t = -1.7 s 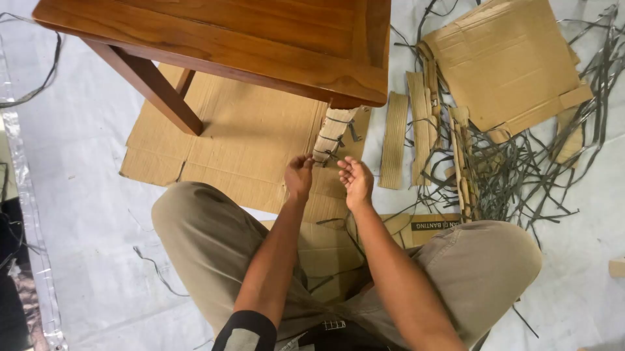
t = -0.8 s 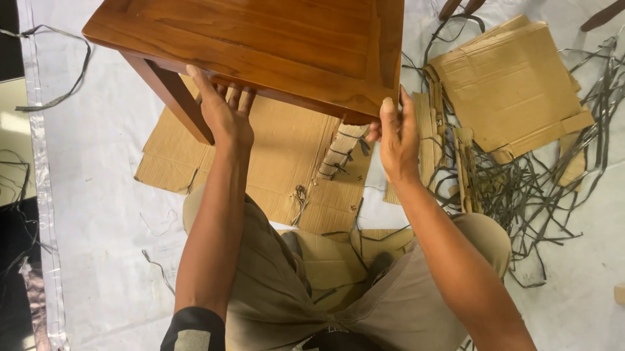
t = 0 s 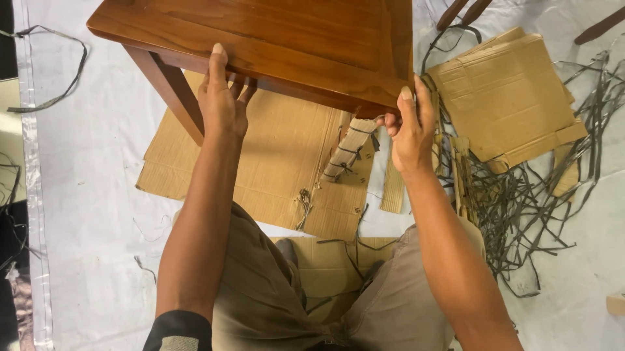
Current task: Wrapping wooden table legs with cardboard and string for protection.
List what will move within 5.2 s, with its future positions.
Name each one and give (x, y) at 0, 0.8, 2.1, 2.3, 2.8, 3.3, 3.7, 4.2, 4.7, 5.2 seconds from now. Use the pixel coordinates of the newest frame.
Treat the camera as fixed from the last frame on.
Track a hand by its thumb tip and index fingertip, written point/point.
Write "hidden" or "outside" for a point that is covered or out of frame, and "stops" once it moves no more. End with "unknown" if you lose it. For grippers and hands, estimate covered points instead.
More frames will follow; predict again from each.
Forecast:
wooden table: (266, 44) (273, 49) (286, 36) (302, 36) (338, 40) (337, 48) (337, 48) (339, 39) (332, 40) (332, 44)
large flat cardboard sheet: (269, 156) (269, 156) (269, 156) (299, 125) (314, 131) (318, 138) (321, 138) (315, 137) (312, 136) (290, 133)
left hand: (217, 51)/(234, 57) (185, 44)/(146, 48) (175, 29)/(164, 27) (197, 50)/(185, 44) (267, 105)/(246, 95) (292, 125)/(265, 116) (285, 130)/(248, 113) (313, 131)/(285, 110) (323, 139)/(292, 117) (332, 144)/(297, 124)
right hand: (408, 93)/(411, 76) (410, 100)/(410, 83) (431, 67)/(425, 39) (450, 58)/(442, 34) (503, 44)/(475, 42) (470, 53)/(488, 58) (387, 80)/(447, 76) (414, 63)/(456, 49) (417, 64)/(455, 42) (423, 64)/(457, 43)

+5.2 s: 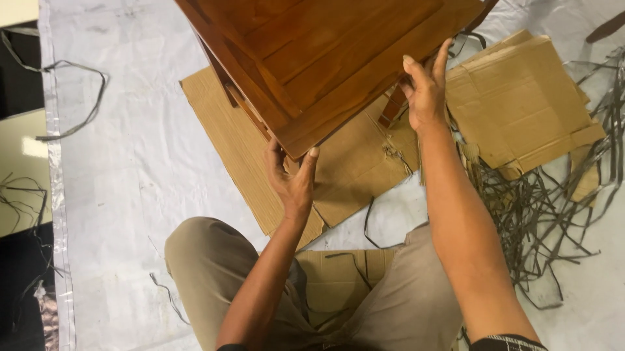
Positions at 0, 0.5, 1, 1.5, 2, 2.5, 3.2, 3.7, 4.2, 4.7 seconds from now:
wooden table: (324, 51) (316, 58) (298, 63) stops
creased cardboard wrap piece: (473, 184) (473, 184) (473, 184) (487, 195) (484, 187) (465, 219) (357, 178) (293, 166) (300, 158) (300, 158)
long black string: (373, 245) (373, 245) (373, 245) (373, 245) (373, 245) (373, 245) (373, 245) (373, 245) (373, 245) (369, 230)
left hand: (316, 150)/(284, 132) (321, 173)/(292, 165) (361, 218)/(353, 210) (373, 240)/(369, 231) (379, 244)/(377, 236) (387, 245)/(389, 237) (338, 202)/(339, 188) (279, 181)/(281, 178) (282, 186)/(277, 173) (319, 210)/(314, 205)
right hand: (411, 64)/(447, 41) (394, 106)/(393, 104) (385, 217)/(387, 213) (436, 220)/(441, 220) (469, 234)/(467, 233) (450, 242)/(451, 245) (339, 207)/(340, 202) (301, 203)/(310, 190) (307, 215)/(311, 207) (354, 230)/(358, 218)

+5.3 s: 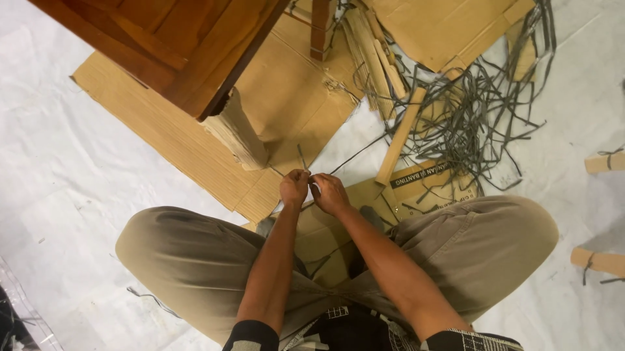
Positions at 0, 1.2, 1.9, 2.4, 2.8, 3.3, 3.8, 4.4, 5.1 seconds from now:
short black string: hidden hidden (367, 168) (340, 175) (346, 169) (333, 120) (269, 102) (236, 125) (235, 98)
left hand: (306, 173)/(306, 175) (376, 190)/(374, 180) (362, 174)/(358, 169) (333, 167)/(331, 168) (334, 177)/(331, 176) (301, 190)/(296, 180) (244, 154)/(195, 140) (229, 138)/(179, 115) (231, 127)/(187, 103)
right hand: (313, 185)/(308, 184) (439, 168)/(454, 155) (364, 180)/(363, 167) (350, 181)/(347, 177) (360, 154)/(357, 157) (329, 131)/(323, 122) (278, 115)/(272, 110) (224, 137)/(233, 127) (237, 104)/(231, 96)

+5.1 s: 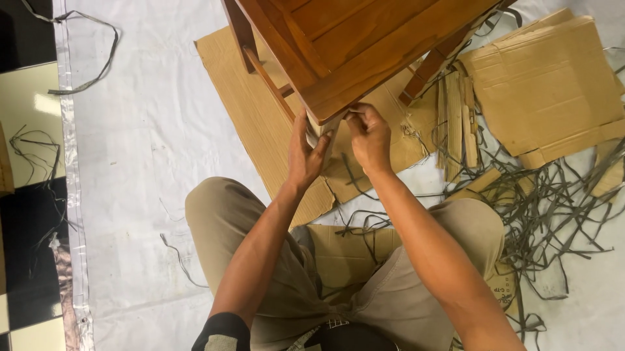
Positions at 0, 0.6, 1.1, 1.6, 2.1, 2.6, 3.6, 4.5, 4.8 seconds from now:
short black string: (349, 111) (334, 123) (295, 107) (291, 105) (301, 121) (313, 128) (313, 134) (314, 139) (315, 141)
left hand: (335, 134)/(309, 101) (330, 136)/(317, 101) (297, 113)/(304, 96) (297, 108)/(295, 107) (301, 126)/(299, 123) (312, 129)/(310, 128) (322, 136)/(318, 135) (316, 155)/(315, 150) (307, 157)/(311, 151)
right hand: (348, 117)/(346, 108) (317, 138)/(323, 117) (305, 133)/(319, 121) (307, 132)/(319, 122) (306, 130)/(320, 118) (325, 132)/(343, 128) (322, 164)/(316, 165) (315, 138)/(315, 139) (317, 145)/(318, 145)

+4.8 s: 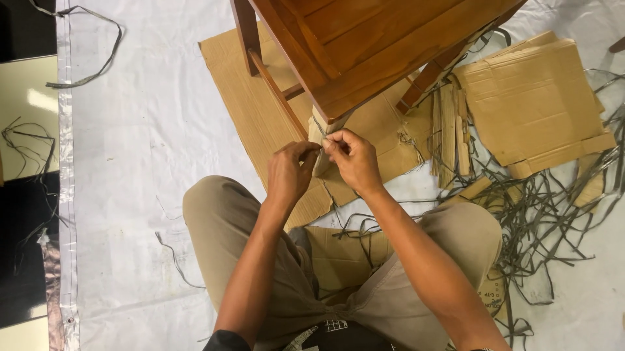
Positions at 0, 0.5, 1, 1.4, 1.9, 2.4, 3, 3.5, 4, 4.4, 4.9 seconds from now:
left hand: (314, 154)/(318, 149) (320, 143)/(317, 147) (319, 137)/(324, 139) (318, 141)/(319, 141) (327, 154)/(327, 147) (321, 153)/(317, 156) (307, 130)/(304, 137) (308, 125)/(305, 131) (311, 149)/(309, 153) (318, 149)/(318, 151) (319, 133)/(321, 141)
right hand: (324, 143)/(324, 143) (328, 147)/(325, 147) (327, 145)/(327, 147) (328, 145)/(330, 141) (330, 148)/(325, 145) (334, 152)/(331, 141) (342, 145)/(339, 140) (345, 148)/(340, 144) (341, 150)/(333, 142) (331, 148)/(318, 137) (328, 143)/(321, 139)

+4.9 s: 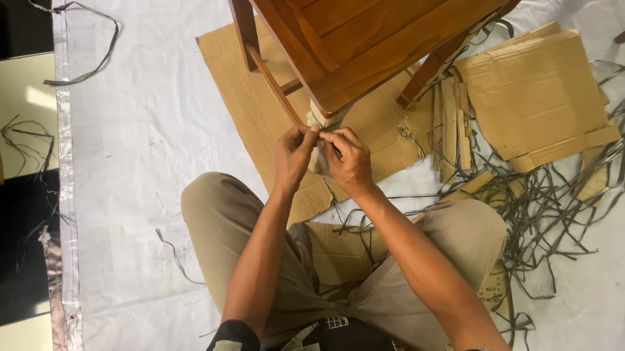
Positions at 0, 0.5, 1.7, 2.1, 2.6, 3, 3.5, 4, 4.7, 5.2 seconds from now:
left hand: (315, 129)/(318, 136) (314, 126)/(317, 134) (315, 134)/(315, 132) (316, 127)/(314, 129) (317, 117)/(317, 122) (321, 125)/(320, 128) (321, 133)/(319, 129) (336, 184)/(338, 184) (347, 212)/(351, 211) (349, 210)/(351, 208)
right hand: (325, 139)/(318, 134) (323, 141)/(320, 136) (324, 141)/(316, 134) (325, 145)/(324, 141) (335, 151)/(335, 152) (326, 159)/(328, 158) (325, 162)/(327, 161) (362, 191)/(359, 189) (378, 218)/(372, 202) (373, 218)/(366, 207)

